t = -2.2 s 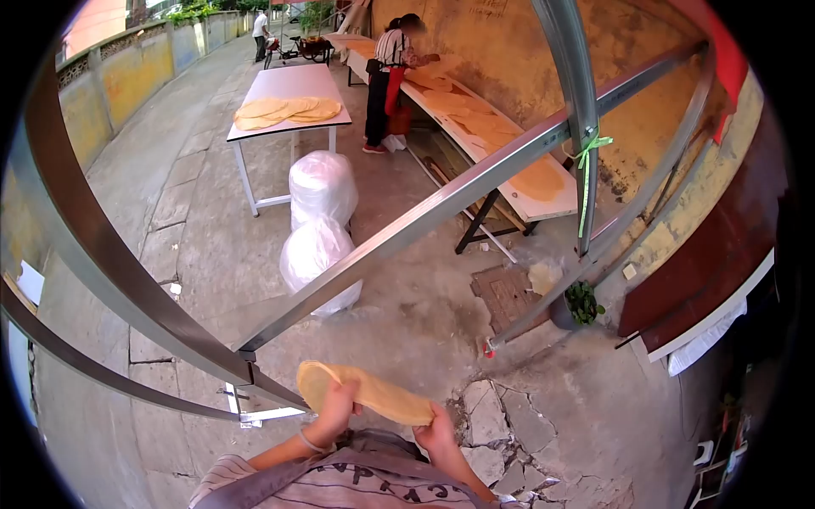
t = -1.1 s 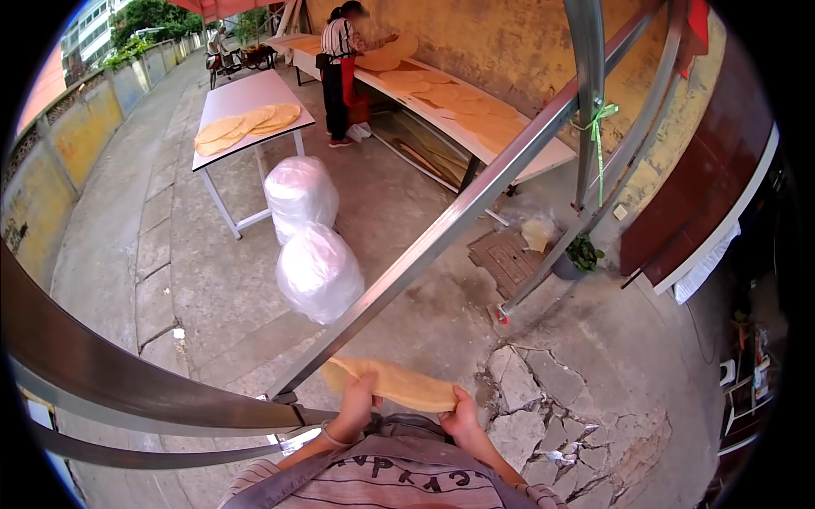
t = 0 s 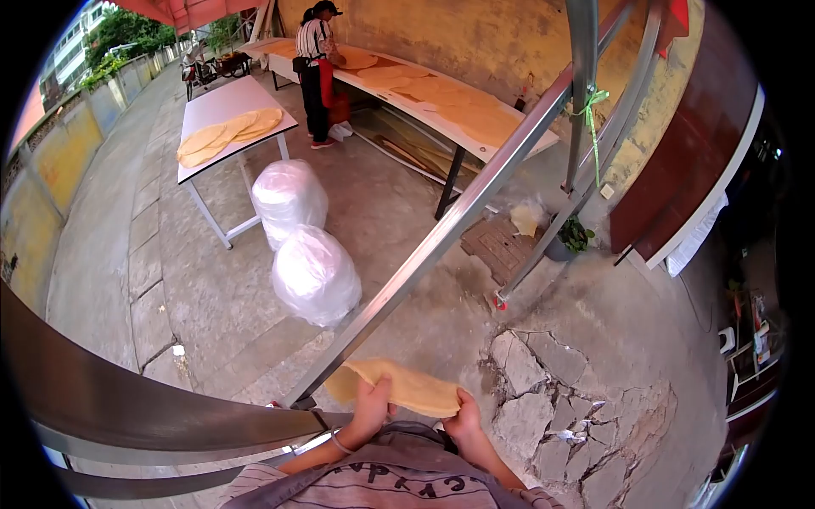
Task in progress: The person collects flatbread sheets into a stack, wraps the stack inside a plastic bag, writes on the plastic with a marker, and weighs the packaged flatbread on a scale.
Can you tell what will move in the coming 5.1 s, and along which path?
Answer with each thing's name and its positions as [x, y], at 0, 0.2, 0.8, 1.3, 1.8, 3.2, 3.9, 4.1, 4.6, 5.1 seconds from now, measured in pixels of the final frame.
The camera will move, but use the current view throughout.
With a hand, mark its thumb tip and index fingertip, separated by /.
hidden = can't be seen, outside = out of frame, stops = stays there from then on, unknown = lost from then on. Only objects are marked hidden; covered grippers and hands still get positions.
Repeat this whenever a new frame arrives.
folded stack of flatbread sheets: [397, 387] [396, 390] [406, 401] [437, 394] [556, 398] [663, 268] [672, 228] [671, 219] [660, 227] [630, 239]
left hand: [388, 375]/[394, 376] [387, 380]/[391, 378] [399, 396]/[402, 392] [438, 387]/[439, 382] [575, 385]/[575, 383] [671, 257]/[670, 259] [674, 221]/[671, 221] [665, 210]/[664, 213] [646, 211]/[646, 214] [577, 214]/[576, 217]
right hand: [459, 389]/[445, 385] [457, 395]/[442, 389] [474, 397]/[456, 391] [482, 403]/[469, 398] [571, 416]/[563, 409] [675, 302]/[668, 298] [684, 242]/[678, 242] [681, 222]/[677, 223] [672, 228]/[670, 232] [644, 240]/[641, 249]

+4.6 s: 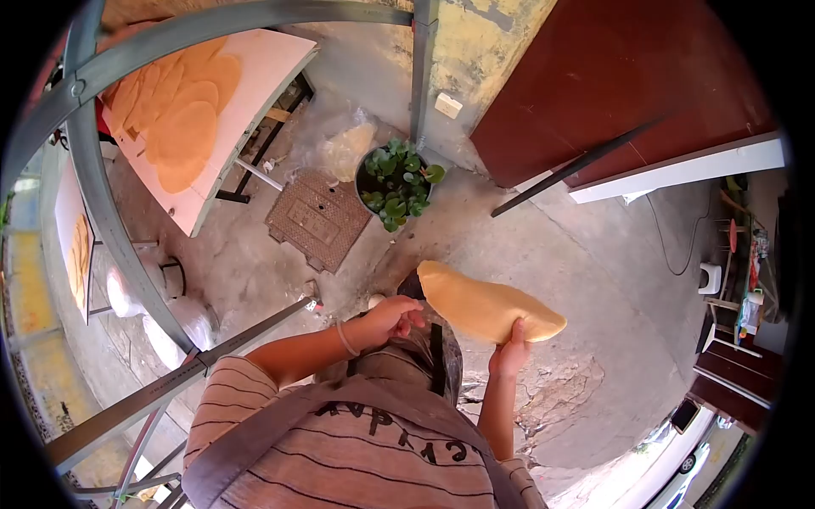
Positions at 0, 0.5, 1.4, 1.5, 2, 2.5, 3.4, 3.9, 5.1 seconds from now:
folded stack of flatbread sheets: [488, 307] [458, 254] [411, 273] [420, 293] [400, 264] [407, 281] [401, 263] [408, 285] [373, 239]
clear plastic bag with flatbread scraps: [344, 148] [344, 148] [344, 148] [344, 148] [344, 148] [341, 145] [300, 167] [316, 162] [280, 126]
left hand: [414, 303]/[417, 307] [331, 229]/[332, 233] [350, 159]/[349, 159] [353, 157]/[351, 157] [346, 159]/[343, 158] [344, 159]/[341, 158] [309, 208]/[297, 204] [334, 169]/[330, 169] [254, 126]/[258, 114]
right hand: [520, 320]/[522, 312] [477, 275]/[479, 281] [420, 293]/[429, 295] [421, 321]/[431, 319] [417, 280]/[423, 283] [417, 297]/[424, 300] [416, 279]/[424, 281] [418, 300]/[425, 304] [390, 245]/[395, 251]

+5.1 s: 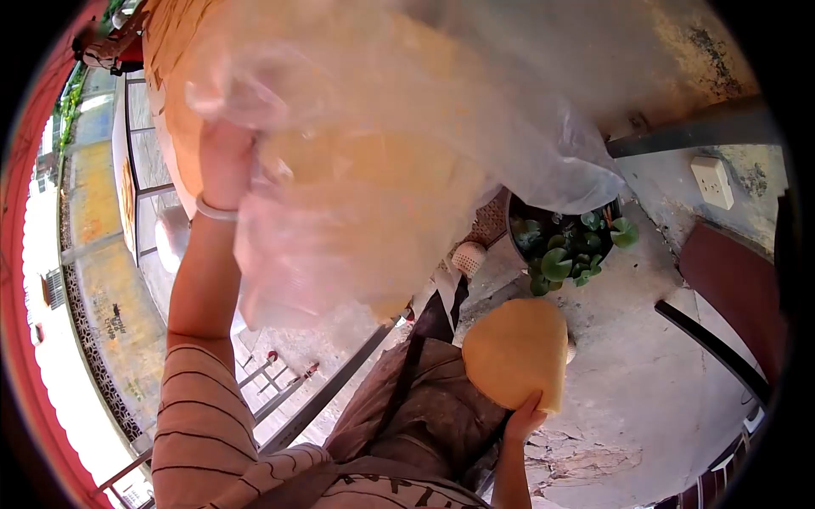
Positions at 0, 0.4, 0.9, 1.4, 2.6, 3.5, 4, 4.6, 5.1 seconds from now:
folded stack of flatbread sheets: [517, 354] [517, 358] [511, 350] [516, 354] [512, 359] [516, 365] [544, 362] [527, 339] [534, 348]
clear plastic bag with flatbread scraps: [382, 165] [280, 58] [284, 39] [325, 18] outside stops
round flatbread sheet: hidden hidden hidden hidden [152, 138] outside stops
round flatbread sheet: hidden hidden hidden hidden hidden [167, 97] [198, 89] [153, 110] [116, 94]
left hand: [291, 144]/[303, 100] [203, 45]/[202, 26] [214, 57]/[200, 43] [177, 67]/[170, 64] [56, 148]/[60, 126] [167, 114]/[168, 108] [181, 128]/[186, 136] [128, 156]/[135, 153] [67, 102]/[75, 94]
right hand: [539, 391]/[539, 388] [539, 394]/[539, 389] [538, 383]/[541, 378] [542, 384]/[544, 380] [545, 400]/[544, 400] [550, 401]/[551, 402] [579, 400]/[587, 398] [551, 408]/[561, 400] [573, 396]/[586, 386]

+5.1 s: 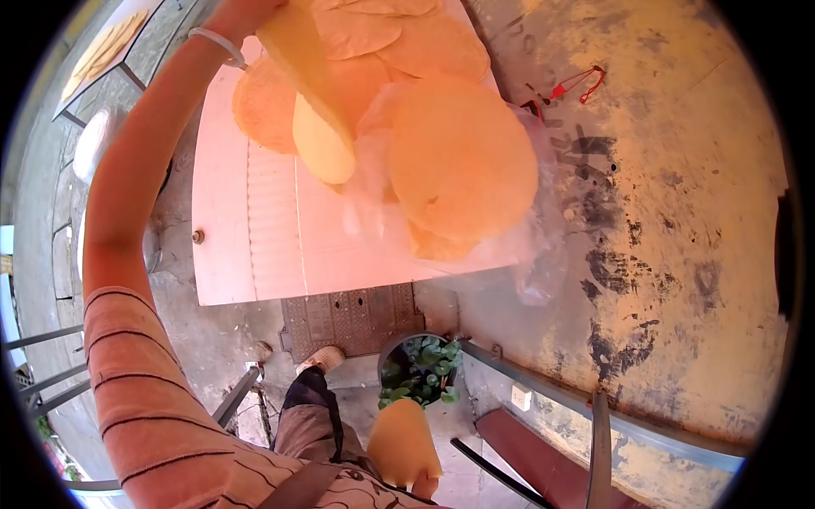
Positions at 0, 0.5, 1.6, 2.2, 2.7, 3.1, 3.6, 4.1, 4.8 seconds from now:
round flatbread sheet: [312, 95] [304, 119] [302, 109] [241, 122] [507, 144] [480, 176] [536, 163] [545, 272] [510, 245]
left hand: outside [253, 102]/[251, 105] [266, 128]/[267, 127] [200, 93]/[205, 81] [497, 202]/[511, 192] [442, 231]/[457, 223] [495, 121]/[510, 117] [510, 167]/[509, 159] [454, 284]/[474, 272]
right hand: [425, 469]/[428, 466] [421, 462]/[422, 460] [410, 476]/[411, 473] [417, 469]/[416, 466] [412, 474]/[413, 472] stops

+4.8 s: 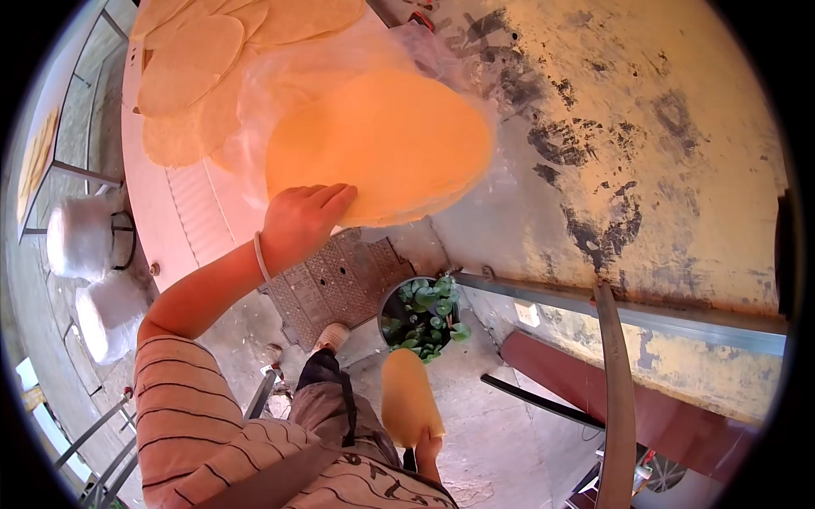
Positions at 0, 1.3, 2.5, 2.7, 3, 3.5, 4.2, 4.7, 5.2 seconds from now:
folded stack of flatbread sheets: [410, 398] [413, 397] [423, 400] [425, 426] [425, 448] [435, 491] outside outside [622, 495]
round flatbread sheet: [379, 146] [367, 132] hidden hidden hidden hidden hidden hidden hidden
left hand: [335, 210]/[349, 189] [331, 179]/[347, 168] [389, 390]/[390, 395] [397, 412]/[407, 415] [408, 430]/[412, 431] [443, 476]/[442, 471] outside [607, 508]/[607, 505] [636, 492]/[636, 490]
right hand: [425, 428]/[427, 426] [430, 426]/[430, 425] [455, 439]/[452, 432] [451, 461]/[447, 455] [445, 477]/[445, 472] outside outside outside [614, 500]/[613, 496]

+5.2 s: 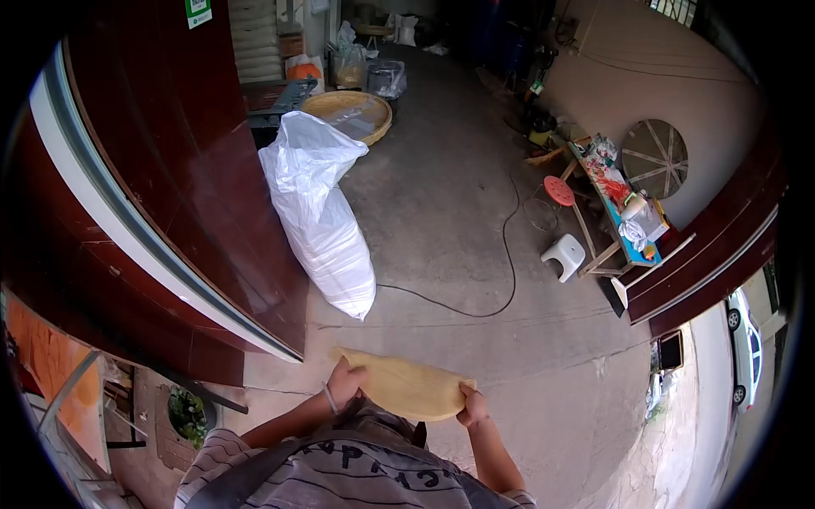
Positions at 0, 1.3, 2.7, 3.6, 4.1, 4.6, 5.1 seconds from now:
folded stack of flatbread sheets: [407, 386] [416, 357] [485, 187] [496, 111] [474, 80] [466, 62] [441, 45]
left hand: [368, 373]/[372, 367] [390, 398]/[383, 399] [464, 177]/[458, 177] [486, 92]/[484, 92] [458, 70]/[455, 71] [461, 50]/[458, 51] [432, 36]/[426, 38]
right hand: [463, 384]/[451, 382] [425, 302]/[424, 305] [515, 189]/[509, 192] [518, 129]/[514, 131] [489, 85]/[487, 87] [484, 73]/[480, 75] [452, 49]/[450, 51]

